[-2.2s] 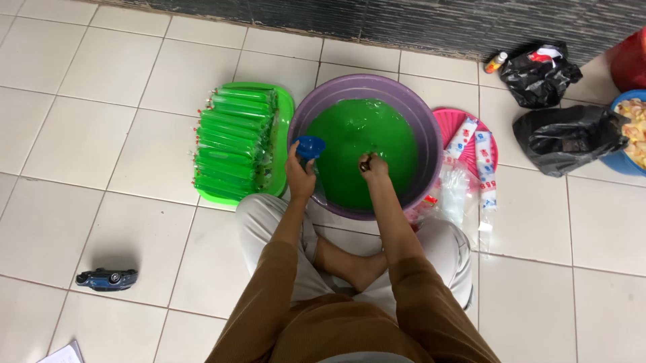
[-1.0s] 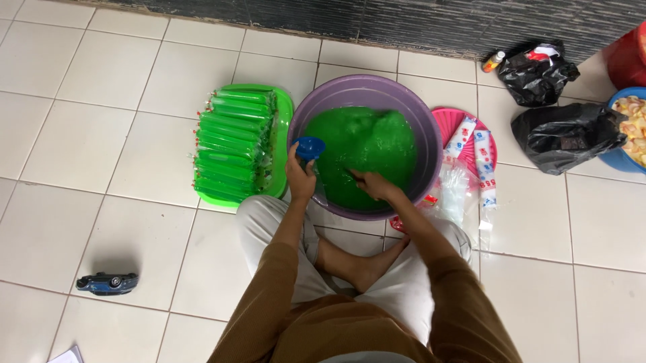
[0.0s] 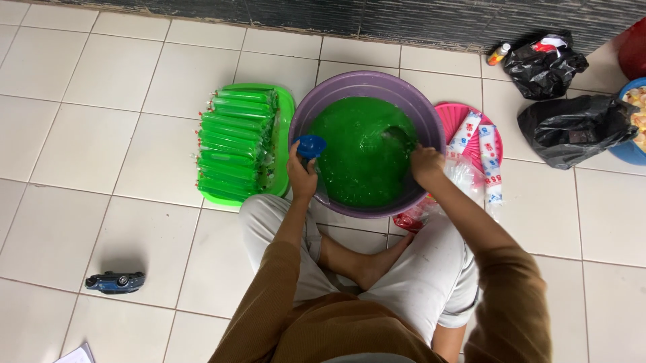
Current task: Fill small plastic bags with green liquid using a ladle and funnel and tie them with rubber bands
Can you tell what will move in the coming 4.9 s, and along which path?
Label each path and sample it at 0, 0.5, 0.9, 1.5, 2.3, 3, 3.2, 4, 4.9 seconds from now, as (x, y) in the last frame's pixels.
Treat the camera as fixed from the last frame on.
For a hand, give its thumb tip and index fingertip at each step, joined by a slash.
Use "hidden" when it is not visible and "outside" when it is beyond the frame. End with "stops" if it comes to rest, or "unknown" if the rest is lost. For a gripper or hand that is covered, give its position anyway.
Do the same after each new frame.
metal ladle with wooden handle: (408, 146) (356, 150) (371, 180) (416, 138) (364, 178) (415, 136) (389, 128) (358, 183) (361, 157)
right hand: (419, 150)/(425, 156) (359, 163)/(357, 152) (389, 195)/(381, 188) (430, 152)/(432, 157) (385, 192)/(382, 191) (422, 149)/(420, 146) (397, 149)/(396, 134) (356, 192)/(362, 199) (362, 150)/(363, 149)

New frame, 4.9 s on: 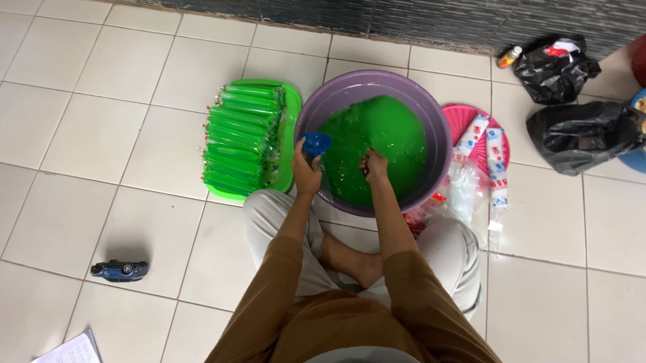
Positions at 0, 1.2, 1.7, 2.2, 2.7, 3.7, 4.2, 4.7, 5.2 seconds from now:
metal ladle with wooden handle: (366, 157) (343, 182) (349, 157) (398, 187) (397, 161) (377, 185) (429, 138) (382, 138) (379, 182)
right hand: (367, 150)/(369, 149) (347, 184)/(347, 186) (348, 146)/(346, 150) (393, 180)/(395, 184) (392, 165)/(400, 161) (410, 205)/(389, 190) (436, 161)/(439, 145) (382, 158)/(385, 150) (392, 197)/(392, 193)

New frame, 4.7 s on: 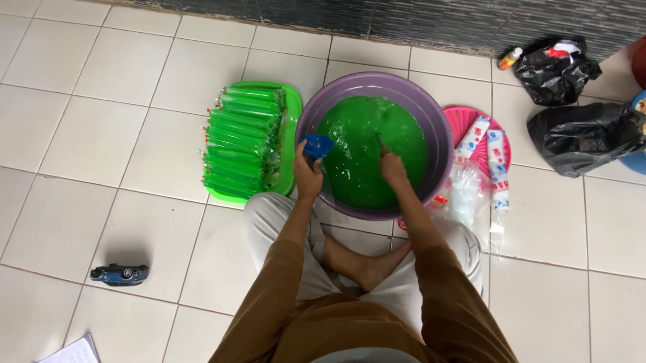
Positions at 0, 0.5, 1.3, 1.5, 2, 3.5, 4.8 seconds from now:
metal ladle with wooden handle: (381, 140) (377, 183) (395, 139) (376, 152) (360, 172) (414, 139) (364, 177)
right hand: (381, 160)/(384, 152) (390, 199)/(390, 194) (398, 162)/(402, 157) (380, 172)/(381, 161) (375, 188)/(373, 183) (420, 171)/(422, 153) (383, 191)/(373, 182)

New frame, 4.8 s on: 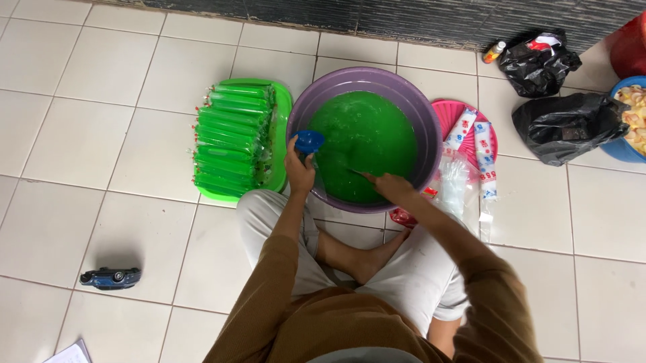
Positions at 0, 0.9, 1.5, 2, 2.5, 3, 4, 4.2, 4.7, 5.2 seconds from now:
blue plastic funnel: (309, 142) (311, 142) (310, 141) (308, 142) (308, 143) (307, 144) (313, 145) (309, 147) (303, 157) (323, 172)
metal ladle with wooden handle: (358, 173) (409, 133) (348, 158) (370, 183) (342, 156) (364, 129) (369, 165) (352, 170) (367, 167) (408, 146)
narrow clear plastic bag: (318, 179) (320, 180) (319, 179) (317, 179) (317, 179) (317, 181) (322, 179) (320, 181) (315, 185) (323, 197)
left hand: (309, 153)/(295, 134) (311, 154)/(296, 136) (310, 153)/(296, 135) (308, 153)/(294, 135) (310, 154)/(295, 136) (307, 155)/(294, 137) (313, 155)/(299, 136) (315, 156)/(297, 138) (312, 168)/(289, 150) (327, 180)/(314, 160)
right hand: (378, 188)/(367, 179) (414, 148)/(417, 147) (359, 174)/(354, 160) (382, 199)/(384, 196) (359, 183)/(353, 160) (368, 159)/(373, 138) (372, 182)/(374, 179) (361, 186)/(364, 178) (384, 162)/(386, 164) (436, 147)/(434, 149)

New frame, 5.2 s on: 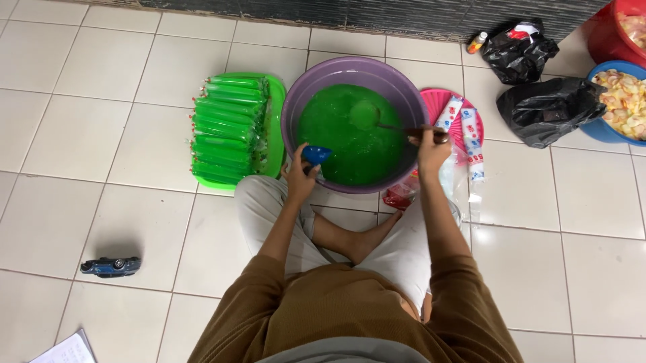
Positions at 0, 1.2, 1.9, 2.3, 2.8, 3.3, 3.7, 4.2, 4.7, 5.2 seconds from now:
blue plastic funnel: (316, 155) (365, 135) (377, 70) (377, 47) (368, 51) (369, 64) (395, 74) (463, 105) (474, 130) (447, 132)
metal ladle with wooden handle: (397, 128) (417, 122) (431, 70) (419, 63) (452, 57) (403, 133) (436, 126) (472, 152) (469, 161) (469, 161)
narrow clear plastic bag: (317, 179) (354, 169) (368, 102) (368, 85) (359, 92) (360, 102) (382, 113) (438, 134) (449, 154) (418, 164)
left hand: (320, 163)/(307, 143) (364, 145)/(354, 119) (379, 83)/(365, 52) (378, 60)/(362, 27) (364, 70)/(355, 39) (360, 81)/(356, 54) (382, 93)/(379, 64) (439, 116)/(450, 82) (456, 144)/(459, 104) (428, 148)/(422, 99)
right hand: (424, 127)/(422, 129) (456, 112)/(451, 110) (470, 84)/(467, 83) (432, 111)/(434, 99) (465, 122)/(465, 111) (409, 161)/(410, 159) (448, 157)/(450, 152) (476, 173)/(478, 171) (457, 190)/(456, 189) (461, 152)/(464, 140)

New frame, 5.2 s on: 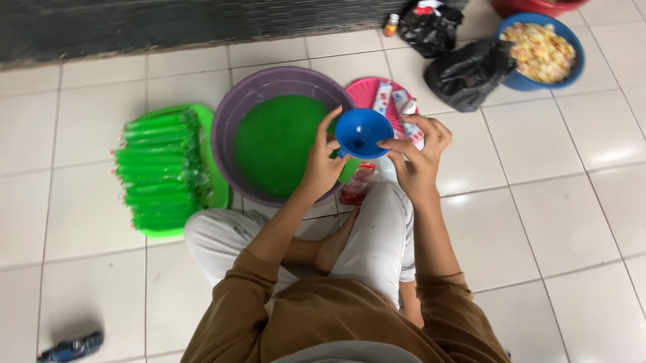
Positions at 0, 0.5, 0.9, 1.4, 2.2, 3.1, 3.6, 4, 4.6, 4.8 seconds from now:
blue plastic funnel: (363, 134) (320, 127) (394, 95) (406, 112) (389, 113) stops
narrow clear plastic bag: (348, 169) (299, 168) (333, 155) (374, 150) (307, 206) (289, 207) (291, 200) (289, 197) (300, 186) (302, 182)
left hand: (355, 151)/(333, 107) (309, 150)/(288, 117) (338, 145)/(321, 122) (378, 149)/(360, 120) (310, 188)/(285, 168) (298, 166)/(278, 150) (300, 163)/(279, 147) (296, 176)/(282, 154) (312, 163)/(305, 146) (319, 163)/(316, 138)
right hand: (380, 152)/(380, 140) (343, 139)/(345, 135) (393, 111)/(397, 110) (407, 131)/(405, 125) (317, 193)/(300, 186) (300, 183)/(286, 191) (301, 181)/(286, 188) (306, 178)/(296, 173) (308, 167)/(306, 161) (305, 164)/(308, 161)

